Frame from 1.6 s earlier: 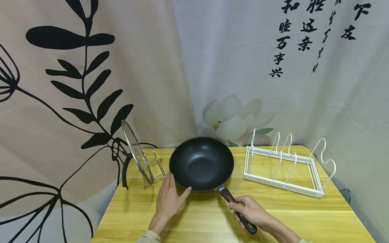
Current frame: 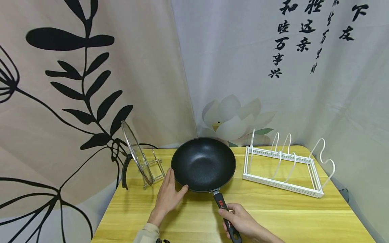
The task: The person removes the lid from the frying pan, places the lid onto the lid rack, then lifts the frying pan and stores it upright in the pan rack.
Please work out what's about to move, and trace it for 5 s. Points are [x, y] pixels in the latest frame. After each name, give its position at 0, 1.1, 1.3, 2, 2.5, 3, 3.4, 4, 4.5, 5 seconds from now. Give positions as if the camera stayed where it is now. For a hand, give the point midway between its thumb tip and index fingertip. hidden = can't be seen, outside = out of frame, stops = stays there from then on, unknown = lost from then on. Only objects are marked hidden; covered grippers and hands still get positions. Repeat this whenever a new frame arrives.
left hand: [176, 176] [176, 172] [176, 172] [175, 171] [176, 169] [176, 168] [176, 168] [180, 166] [187, 173] [192, 187]
right hand: [215, 213] [209, 212] [209, 211] [205, 212] [203, 212] [201, 211] [200, 212] [204, 209] [206, 205] [206, 200]

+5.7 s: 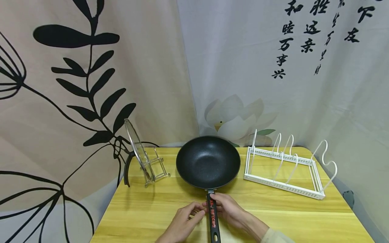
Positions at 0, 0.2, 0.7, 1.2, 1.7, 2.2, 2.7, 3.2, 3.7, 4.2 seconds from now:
left hand: [201, 210] [205, 213] [212, 221] [216, 220] [220, 222] [221, 222] [222, 221] [221, 221] stops

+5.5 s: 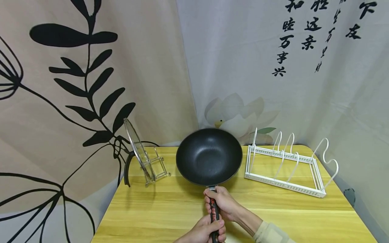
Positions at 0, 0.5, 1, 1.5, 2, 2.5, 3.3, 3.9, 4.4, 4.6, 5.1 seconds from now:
black frying pan: [209, 157] [211, 153] [213, 150] [216, 147] [219, 145] [222, 143] [227, 140] [232, 136] [235, 131] [236, 131] [239, 127]
left hand: [219, 224] [219, 224] [221, 221] [222, 219] [223, 218] [226, 215] [229, 214] [232, 210] [233, 208] [234, 207] [236, 204]
right hand: [201, 193] [202, 191] [204, 188] [206, 186] [207, 184] [210, 183] [214, 182] [218, 179] [220, 176] [221, 175] [224, 174]

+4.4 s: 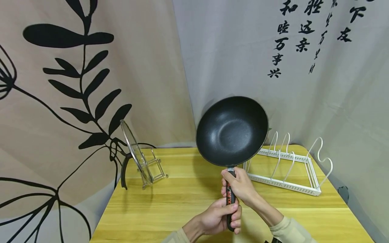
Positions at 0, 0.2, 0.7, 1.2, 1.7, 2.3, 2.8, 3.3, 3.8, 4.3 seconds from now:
black frying pan: [232, 132] [233, 131] [236, 127] [242, 124] [245, 122] [252, 119] [256, 117] [259, 115] [264, 113] [268, 112]
left hand: [232, 208] [232, 207] [234, 204] [237, 201] [239, 199] [245, 198] [248, 197] [250, 196] [252, 194] [254, 194]
right hand: [218, 176] [219, 176] [222, 174] [225, 172] [229, 170] [235, 168] [238, 167] [241, 165] [245, 164] [248, 164]

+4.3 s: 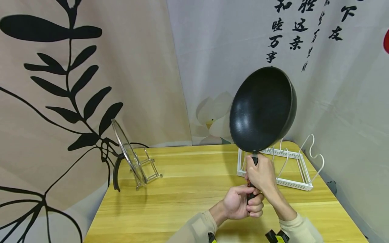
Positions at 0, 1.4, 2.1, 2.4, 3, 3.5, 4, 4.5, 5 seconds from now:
black frying pan: [263, 110] [272, 106] [278, 108] [280, 109] [277, 112] [276, 114] [274, 117] [272, 120] [272, 122]
right hand: [243, 162] [251, 159] [256, 162] [256, 164] [255, 165] [253, 165] [253, 167] [252, 168] [252, 170]

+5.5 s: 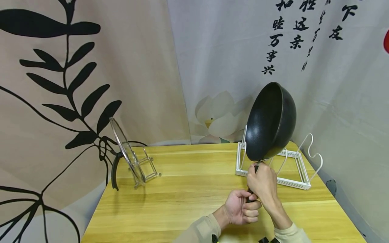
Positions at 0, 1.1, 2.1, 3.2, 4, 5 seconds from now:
black frying pan: [270, 122] [267, 128] [263, 134] [261, 138] stops
left hand: [246, 197] [243, 201] [242, 203] stops
right hand: [250, 170] [247, 174] [245, 178] stops

